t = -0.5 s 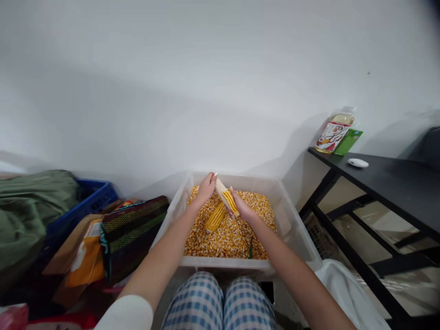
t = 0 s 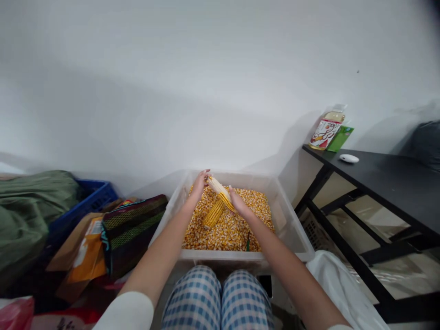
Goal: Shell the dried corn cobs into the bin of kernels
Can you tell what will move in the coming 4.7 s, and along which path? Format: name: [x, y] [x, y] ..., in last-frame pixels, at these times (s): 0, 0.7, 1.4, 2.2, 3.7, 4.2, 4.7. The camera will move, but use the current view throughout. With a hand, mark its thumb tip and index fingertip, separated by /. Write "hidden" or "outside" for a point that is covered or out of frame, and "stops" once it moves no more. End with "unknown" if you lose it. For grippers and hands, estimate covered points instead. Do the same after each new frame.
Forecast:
pale partly shelled corn cob: [221, 192] [221, 191] [223, 192] [225, 194] [247, 196] [242, 199] [241, 197]
right hand: [229, 187]/[222, 201] [229, 184]/[224, 200] [233, 186]/[227, 201] [233, 188]/[223, 204] [254, 180]/[255, 183] [248, 181]/[249, 185] [255, 179]/[254, 185]

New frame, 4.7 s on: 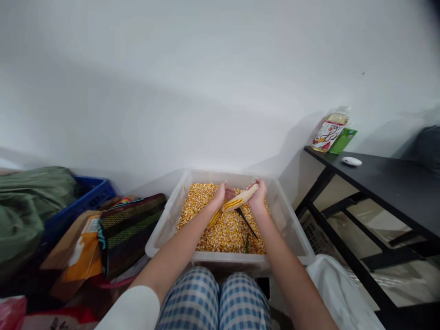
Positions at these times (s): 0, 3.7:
left hand: [226, 184]/[235, 194] [236, 184]/[240, 197]

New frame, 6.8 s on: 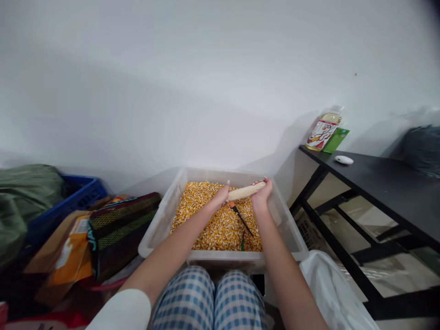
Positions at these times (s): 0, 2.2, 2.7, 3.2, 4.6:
pale partly shelled corn cob: [245, 192] [233, 195] [212, 186] stops
orange-handled screwdriver: [236, 210] [236, 210] [236, 209] [242, 187] [222, 181]
left hand: [229, 182]/[232, 195] [242, 190]/[240, 197] [219, 172]/[217, 176] [202, 165]/[209, 173] [215, 167]/[215, 172]
right hand: [266, 179]/[263, 184] [254, 173]/[246, 179] [227, 201]/[234, 198] [246, 168]/[247, 171] [233, 158]/[230, 167]

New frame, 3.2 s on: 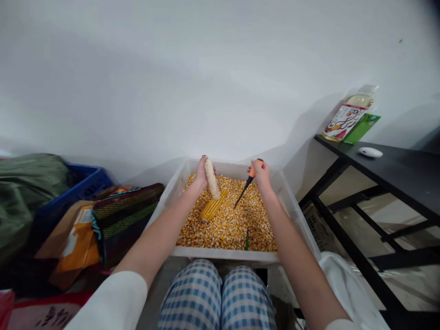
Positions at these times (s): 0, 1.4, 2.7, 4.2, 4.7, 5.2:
orange-handled screwdriver: [248, 182] [226, 175] [222, 175] [222, 177] [221, 179] [215, 185]
left hand: [205, 156]/[212, 165] [218, 158]/[219, 164] [210, 157]/[211, 162] [210, 156]/[213, 165] [207, 155]/[211, 165] [204, 156]/[207, 166]
right hand: [253, 161]/[254, 163] [239, 149]/[235, 159] [230, 151]/[227, 161] [234, 149]/[230, 159] [226, 152]/[223, 163] [218, 156]/[217, 167]

